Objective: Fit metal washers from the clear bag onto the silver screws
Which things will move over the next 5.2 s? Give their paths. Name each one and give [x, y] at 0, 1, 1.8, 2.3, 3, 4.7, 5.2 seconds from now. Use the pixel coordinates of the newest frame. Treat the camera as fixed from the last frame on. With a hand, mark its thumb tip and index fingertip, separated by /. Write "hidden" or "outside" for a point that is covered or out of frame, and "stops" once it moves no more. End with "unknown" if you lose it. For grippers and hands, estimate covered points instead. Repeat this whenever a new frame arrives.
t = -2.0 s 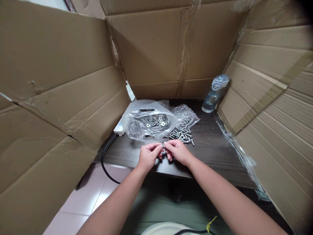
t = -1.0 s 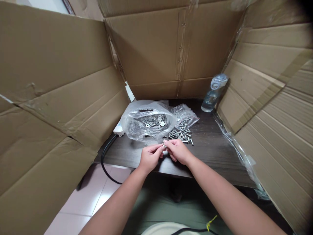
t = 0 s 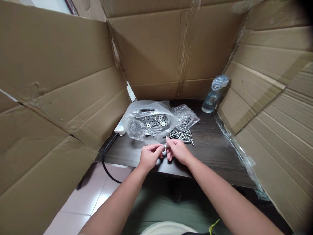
silver screw: hidden hidden [165, 136] [165, 138] hidden [146, 137] [146, 137]
left hand: [165, 147]/[165, 147] [166, 147]/[167, 145] [158, 138]/[156, 137] [156, 141]/[157, 145] [161, 146]/[155, 154] [145, 137]/[146, 134] [147, 138]/[148, 136]
right hand: [166, 138]/[165, 147] [165, 142]/[167, 150] [171, 134]/[168, 142] [165, 140]/[164, 140] [170, 138]/[172, 140] [159, 128]/[159, 129] [159, 129]/[159, 128]

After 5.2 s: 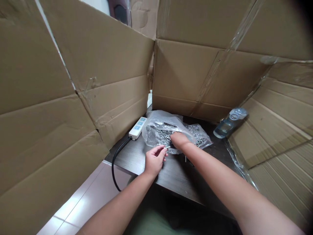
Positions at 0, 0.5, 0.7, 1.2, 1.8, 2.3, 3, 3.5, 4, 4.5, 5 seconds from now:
silver screw: [166, 148] [166, 147] [167, 147] [168, 148] [167, 149] [168, 149] [171, 150] [181, 157] stops
metal washer: hidden hidden hidden hidden hidden hidden [176, 148] [183, 157] stops
left hand: [168, 149]/[166, 146] [167, 148]/[165, 145] [168, 148]/[166, 146] [167, 148]/[166, 147] [168, 149]/[167, 148] [167, 150]/[167, 148] [171, 151]/[170, 149] [180, 157]/[180, 155] [181, 158]/[180, 157] stops
right hand: [173, 142]/[173, 141] [170, 143]/[167, 147] [171, 145]/[168, 147] [172, 149]/[168, 148] [173, 154]/[166, 151] [175, 142]/[172, 141] [177, 144]/[174, 142] [186, 160]/[184, 155] [187, 160]/[184, 156] [186, 160]/[183, 158] [186, 160]/[182, 159]

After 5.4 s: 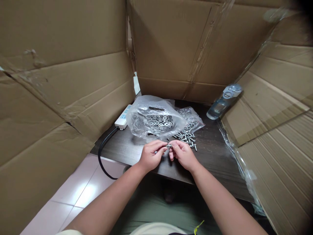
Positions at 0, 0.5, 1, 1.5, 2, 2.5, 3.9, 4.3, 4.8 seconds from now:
right hand: [172, 142]/[169, 148] [173, 140]/[171, 151] [176, 141]/[171, 142] [174, 140]/[170, 151] [172, 142]/[169, 151] [170, 146]/[169, 148] [175, 141]/[171, 146] [171, 144]/[170, 151] [170, 147]/[169, 148]

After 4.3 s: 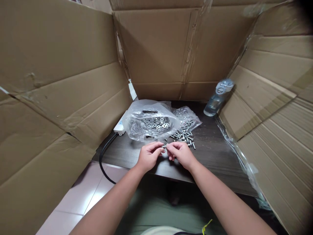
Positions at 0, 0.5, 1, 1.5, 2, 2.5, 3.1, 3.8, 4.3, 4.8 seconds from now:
right hand: [167, 145]/[167, 152] [166, 148]/[165, 149] [166, 150]/[165, 147] [166, 150]/[165, 146] [166, 148]/[166, 145] [168, 144]/[167, 147] [166, 146]/[167, 152] [166, 144]/[167, 152] [165, 148]/[165, 150] [166, 150]/[165, 147]

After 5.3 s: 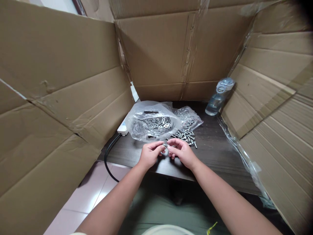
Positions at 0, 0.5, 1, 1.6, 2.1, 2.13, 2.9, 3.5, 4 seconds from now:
right hand: [168, 147]/[168, 145] [169, 141]/[167, 150] [167, 144]/[167, 152] [167, 145]/[167, 151] [166, 147]/[167, 147] [166, 147]/[167, 147] [168, 143]/[170, 151] [168, 142]/[169, 151] [166, 146]/[167, 151]

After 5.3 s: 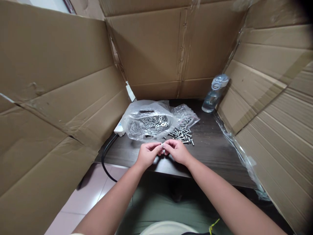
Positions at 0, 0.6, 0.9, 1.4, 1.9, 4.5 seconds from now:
left hand: [163, 146]/[164, 145] [163, 147]/[165, 145] [162, 147]/[164, 144] [162, 147]/[164, 145] [162, 145]/[163, 146] [147, 143]/[148, 138]
right hand: [162, 145]/[162, 148] [163, 144]/[163, 150] [163, 144]/[164, 147] [163, 147]/[161, 146] [168, 142]/[168, 141] [159, 129]/[158, 129]

